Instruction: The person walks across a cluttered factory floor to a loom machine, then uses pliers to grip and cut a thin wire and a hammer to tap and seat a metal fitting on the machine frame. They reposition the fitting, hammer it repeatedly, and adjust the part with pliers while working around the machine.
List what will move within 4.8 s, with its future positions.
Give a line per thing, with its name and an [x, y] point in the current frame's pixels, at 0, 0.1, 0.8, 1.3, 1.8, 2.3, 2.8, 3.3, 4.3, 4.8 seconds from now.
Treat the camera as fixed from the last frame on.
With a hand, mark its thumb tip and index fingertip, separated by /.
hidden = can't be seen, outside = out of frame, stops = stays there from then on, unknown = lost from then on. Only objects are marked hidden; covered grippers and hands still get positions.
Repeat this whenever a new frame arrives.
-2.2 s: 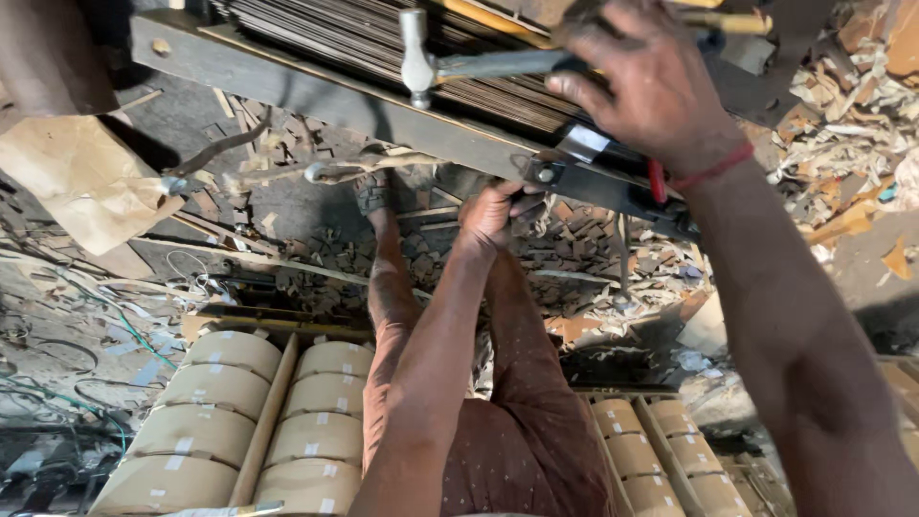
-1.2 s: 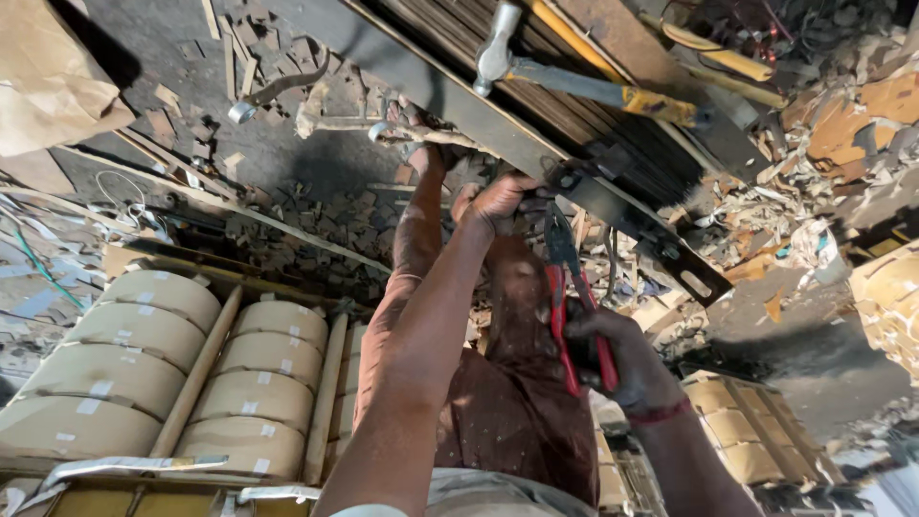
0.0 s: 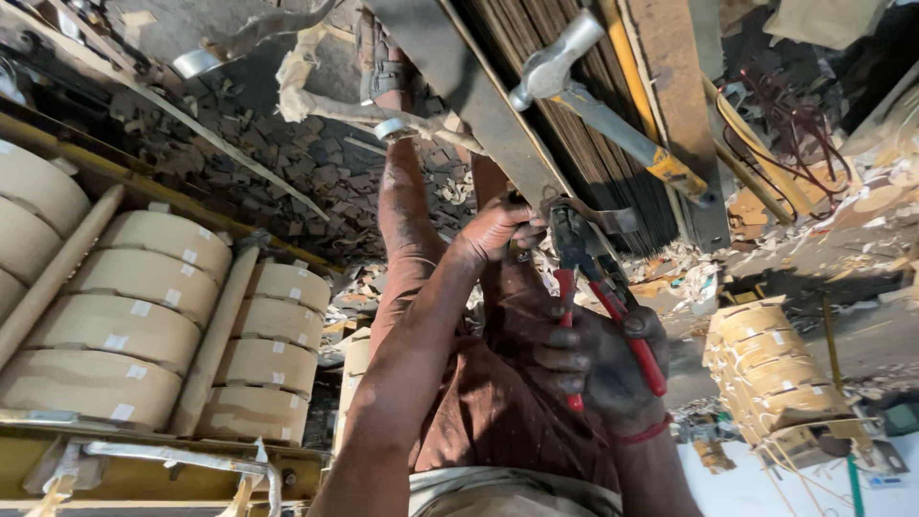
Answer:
red-handled pliers: [592, 294] [569, 319] [482, 290] [465, 246] [439, 227] [443, 226] [401, 221] [457, 230] [453, 247] [396, 229]
small spanner with yellow grip: [523, 244] [526, 245] hidden hidden [313, 188] [308, 229] [318, 249] [304, 246] [306, 288] [282, 271]
steel hex bolt: [560, 213] [558, 216] [558, 216] [538, 223] [525, 220] [535, 228] [490, 214] [507, 219] [549, 231] [490, 204]
left hand: [537, 211]/[542, 199] [544, 212]/[547, 190] [521, 203]/[524, 199] [455, 195]/[459, 191] [347, 194]/[340, 172] [334, 239]/[329, 201] [315, 242]/[336, 218] [291, 243]/[314, 219] [319, 282]/[321, 263] [314, 251]/[303, 255]
right hand: [619, 339]/[562, 322] [595, 343]/[556, 326] [462, 343]/[455, 298] [442, 303]/[425, 231] [407, 271]/[413, 215] [413, 277]/[387, 199] [369, 270]/[351, 215] [425, 266]/[423, 203] [448, 311]/[393, 236] [378, 298]/[345, 239]

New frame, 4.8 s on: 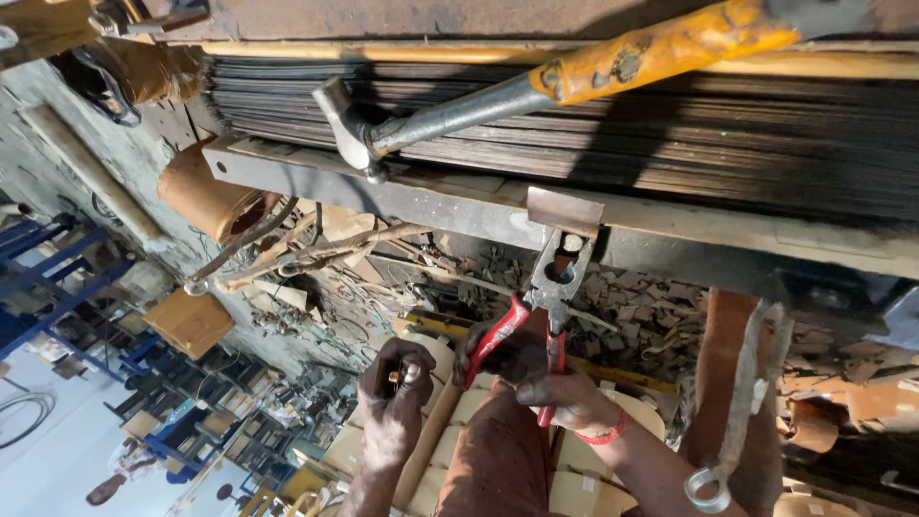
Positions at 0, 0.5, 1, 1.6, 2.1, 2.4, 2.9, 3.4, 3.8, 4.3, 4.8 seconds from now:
red-handled pliers: [536, 313] [552, 308] [565, 317] [562, 318] [602, 329] [644, 333] [563, 328] [538, 326] [560, 346] [555, 357] [528, 385]
small spanner with yellow grip: [401, 378] [482, 261] hidden hidden hidden hidden hidden hidden hidden [545, 254] [569, 281]
steel hex bolt: [572, 244] [558, 240] [560, 248] [585, 254] [577, 251] [589, 257] [592, 262] [582, 263] [576, 257] [570, 245] [570, 245]
left hand: [421, 356]/[429, 362] [506, 257]/[512, 269] [543, 251]/[557, 231] [564, 248]/[571, 240] [556, 250]/[583, 237] [568, 256]/[578, 254] [582, 243]/[597, 239] [542, 284]/[555, 291] [563, 264]/[586, 266] [557, 265]/[565, 269] [555, 341]/[570, 311]
right hand: [525, 394]/[488, 339] [572, 393]/[527, 324] [606, 406]/[540, 370] [570, 396]/[523, 353] [643, 397]/[578, 350] [679, 419]/[602, 361] [551, 405]/[516, 346] [524, 403]/[475, 335] [565, 430]/[503, 370] [558, 419]/[545, 391] [559, 216]/[545, 159]

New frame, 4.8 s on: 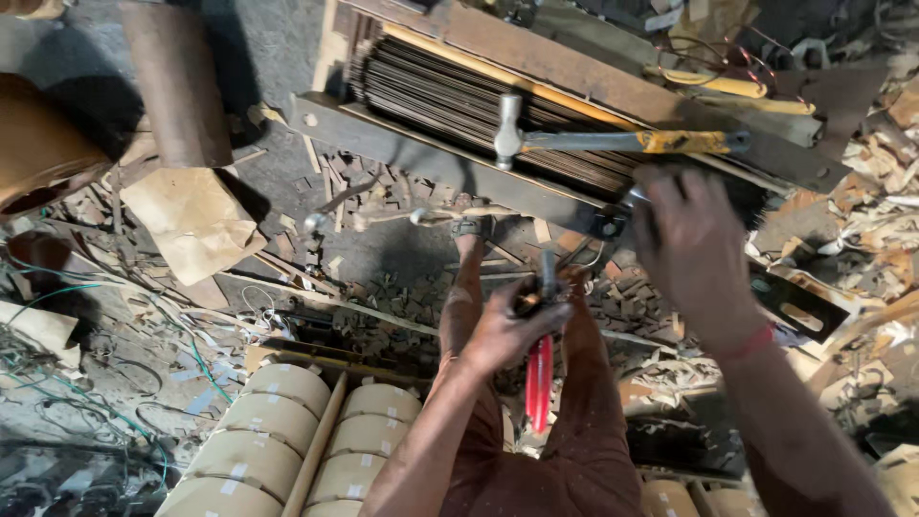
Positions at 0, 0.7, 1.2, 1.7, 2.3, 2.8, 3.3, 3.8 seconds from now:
ball-peen hammer with yellow and grey handle: [615, 142] [685, 164] [621, 313] [684, 487] [627, 483] [663, 396] [631, 312] [655, 337]
red-handled pliers: [543, 337] [489, 148] [490, 171] stops
small spanner with yellow grip: [563, 270] [479, 169] [562, 244] [513, 267] [520, 269] [570, 243] [581, 252] hidden
left hand: [561, 306]/[551, 294] [485, 188]/[475, 158] [571, 223]/[577, 230] [507, 272]/[516, 280] [503, 282]/[509, 292] [579, 228]/[585, 234] [588, 229]/[595, 236] [591, 230]/[588, 237]
right hand: [624, 213]/[631, 181] [704, 243]/[724, 236] [614, 363]/[601, 374] outside outside/[696, 480] [625, 364]/[604, 360] [633, 365]/[602, 373] [637, 425]/[623, 399]

